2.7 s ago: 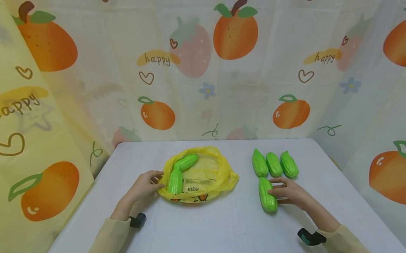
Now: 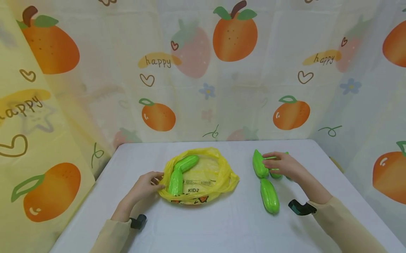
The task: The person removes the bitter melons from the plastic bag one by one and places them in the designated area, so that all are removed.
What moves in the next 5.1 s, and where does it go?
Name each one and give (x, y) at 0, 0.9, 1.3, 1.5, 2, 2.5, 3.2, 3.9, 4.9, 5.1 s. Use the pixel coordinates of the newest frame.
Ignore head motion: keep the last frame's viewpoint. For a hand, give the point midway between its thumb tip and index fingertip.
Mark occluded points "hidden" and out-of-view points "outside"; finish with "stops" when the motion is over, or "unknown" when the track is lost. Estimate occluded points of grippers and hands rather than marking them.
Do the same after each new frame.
green bitter melon: (176, 183) (176, 183) (176, 183) (176, 183) (176, 183) (176, 183) (176, 183) (176, 182) (180, 177) (182, 173)
right hand: (258, 159) (226, 157) (211, 160) (204, 162) (190, 167) (181, 171) (176, 177) (174, 182) (180, 172) (182, 169)

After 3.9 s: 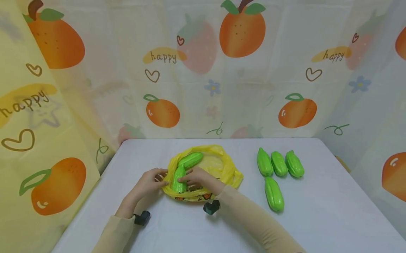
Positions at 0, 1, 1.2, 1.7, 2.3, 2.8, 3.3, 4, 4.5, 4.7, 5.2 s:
green bitter melon: (180, 179) (184, 174) (186, 170) (192, 165) (199, 162) (204, 162) (214, 163) (228, 162) (239, 161) (243, 161) (252, 162)
right hand: (178, 179) (184, 169) (187, 166) (191, 160) (197, 158) (203, 158) (212, 158) (227, 158) (238, 156) (243, 156) (252, 157)

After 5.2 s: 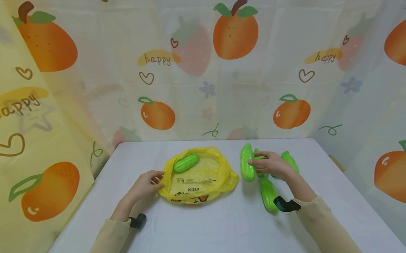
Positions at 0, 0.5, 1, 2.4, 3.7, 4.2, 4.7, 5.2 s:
green bitter melon: (247, 163) (258, 164) (267, 168) (286, 185) (286, 195) stops
right hand: (247, 158) (257, 159) (265, 163) (284, 179) (284, 188) stops

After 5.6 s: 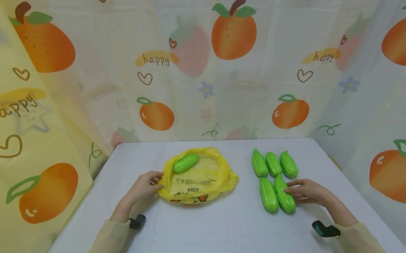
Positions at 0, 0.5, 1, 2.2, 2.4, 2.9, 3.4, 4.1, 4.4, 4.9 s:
right hand: (282, 187) (285, 185) (284, 176) (255, 158) (250, 157) (235, 155) (221, 153) (203, 151) (198, 151) (192, 153)

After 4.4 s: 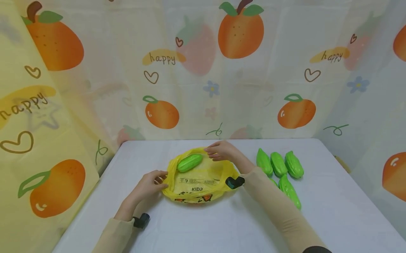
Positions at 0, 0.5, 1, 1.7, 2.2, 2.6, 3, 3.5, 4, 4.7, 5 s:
green bitter melon: (190, 163) (190, 163) (190, 163) (187, 164) (187, 165) (186, 165) (187, 165) (189, 164) (191, 162) (199, 161) (204, 162)
right hand: (202, 150) (197, 152) (195, 155) (191, 159) (188, 161) (186, 160) (188, 159) (191, 157) (192, 153) (199, 151) (204, 151)

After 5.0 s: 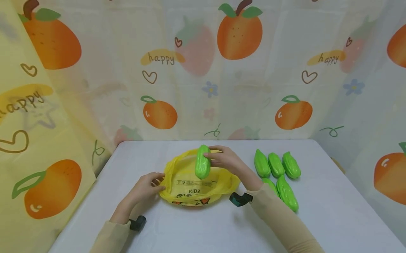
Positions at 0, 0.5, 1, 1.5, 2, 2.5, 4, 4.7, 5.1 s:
green bitter melon: (203, 162) (219, 161) (235, 163) (252, 162) (264, 164) (279, 168) (308, 193) (304, 197) (302, 196)
right hand: (203, 152) (218, 151) (235, 152) (252, 151) (265, 154) (278, 157) (304, 182) (299, 186) (298, 184)

